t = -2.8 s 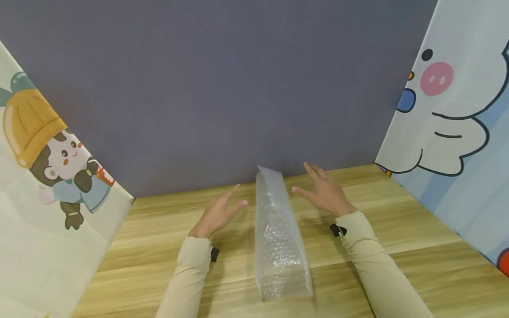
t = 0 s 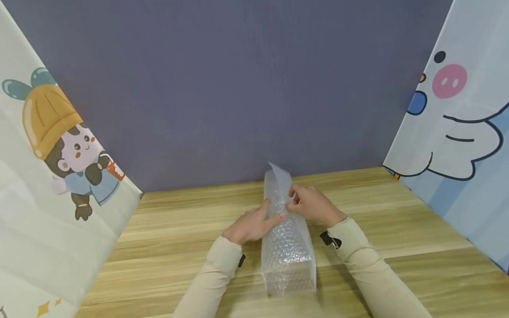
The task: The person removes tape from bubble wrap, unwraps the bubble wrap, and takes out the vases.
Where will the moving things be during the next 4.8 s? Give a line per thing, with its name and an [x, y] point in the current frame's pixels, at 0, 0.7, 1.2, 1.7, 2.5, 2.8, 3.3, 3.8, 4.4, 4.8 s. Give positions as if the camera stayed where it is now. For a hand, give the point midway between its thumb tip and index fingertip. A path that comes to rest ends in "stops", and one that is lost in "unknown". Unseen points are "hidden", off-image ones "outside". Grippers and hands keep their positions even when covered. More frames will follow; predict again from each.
clear bubble wrap sheet: [286, 233] [285, 233] [286, 233] [286, 233] [286, 234] [286, 234] [290, 234] [294, 233] [299, 234] [301, 234]
right hand: [290, 203] [290, 206] [291, 206] [293, 204] [294, 204] [295, 200] [299, 192] [305, 198] [313, 200] [318, 202]

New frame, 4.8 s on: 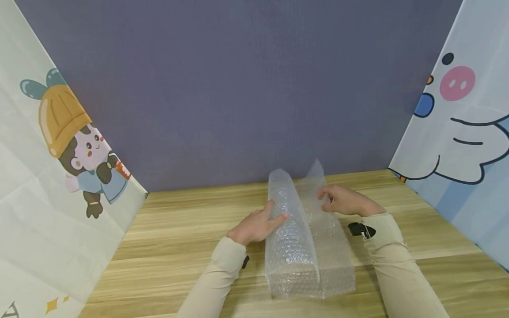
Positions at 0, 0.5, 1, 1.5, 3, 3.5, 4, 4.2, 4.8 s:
left hand: [283, 207] [283, 207] [281, 204] [279, 202] [279, 201] [278, 201] [273, 203] [269, 204] [268, 202]
right hand: [322, 204] [323, 205] [322, 202] [323, 200] [322, 198] [314, 218] [315, 226] stops

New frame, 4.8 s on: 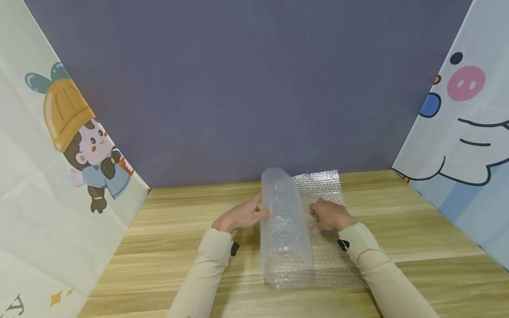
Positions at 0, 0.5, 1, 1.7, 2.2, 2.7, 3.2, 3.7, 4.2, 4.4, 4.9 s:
left hand: [271, 200] [281, 200] [302, 217] [315, 236] [314, 248] [311, 241] [305, 231] [298, 222] [291, 215] [288, 207] [285, 193]

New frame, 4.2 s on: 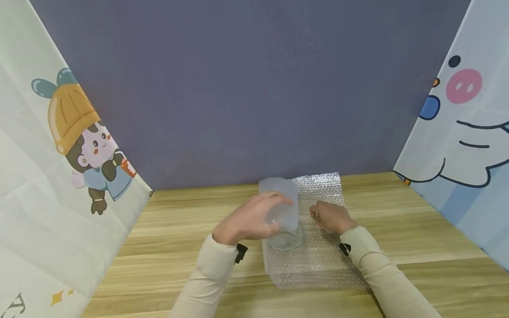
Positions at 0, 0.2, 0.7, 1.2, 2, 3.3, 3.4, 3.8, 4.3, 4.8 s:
clear bubble wrap sheet: [306, 233] [306, 233] [305, 234] [303, 234] [301, 233] [296, 232] [296, 232] [295, 231] [292, 232] [290, 232]
left hand: [291, 216] [288, 209] [284, 195] [273, 197] [266, 195] [254, 192] [254, 192] [249, 195] [244, 206] [245, 206]

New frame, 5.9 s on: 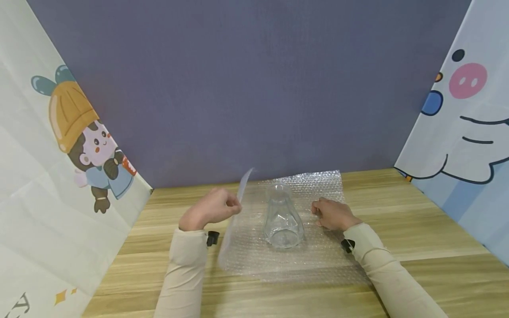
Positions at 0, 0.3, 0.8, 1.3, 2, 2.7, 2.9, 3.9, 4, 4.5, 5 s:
left hand: [242, 211] [238, 216] [229, 214] [224, 215] [217, 220] [207, 225] [205, 226] [205, 234] [206, 233] [206, 234] [211, 227]

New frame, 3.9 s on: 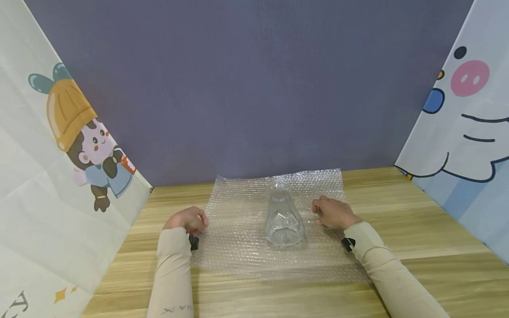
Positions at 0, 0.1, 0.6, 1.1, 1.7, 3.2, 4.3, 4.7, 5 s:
left hand: [205, 232] [205, 232] [205, 232] [211, 225] [214, 221] [223, 219] [235, 228] stops
right hand: [319, 220] [319, 220] [319, 220] [319, 220] [319, 220] [313, 214] [286, 201] [286, 205] [282, 208]

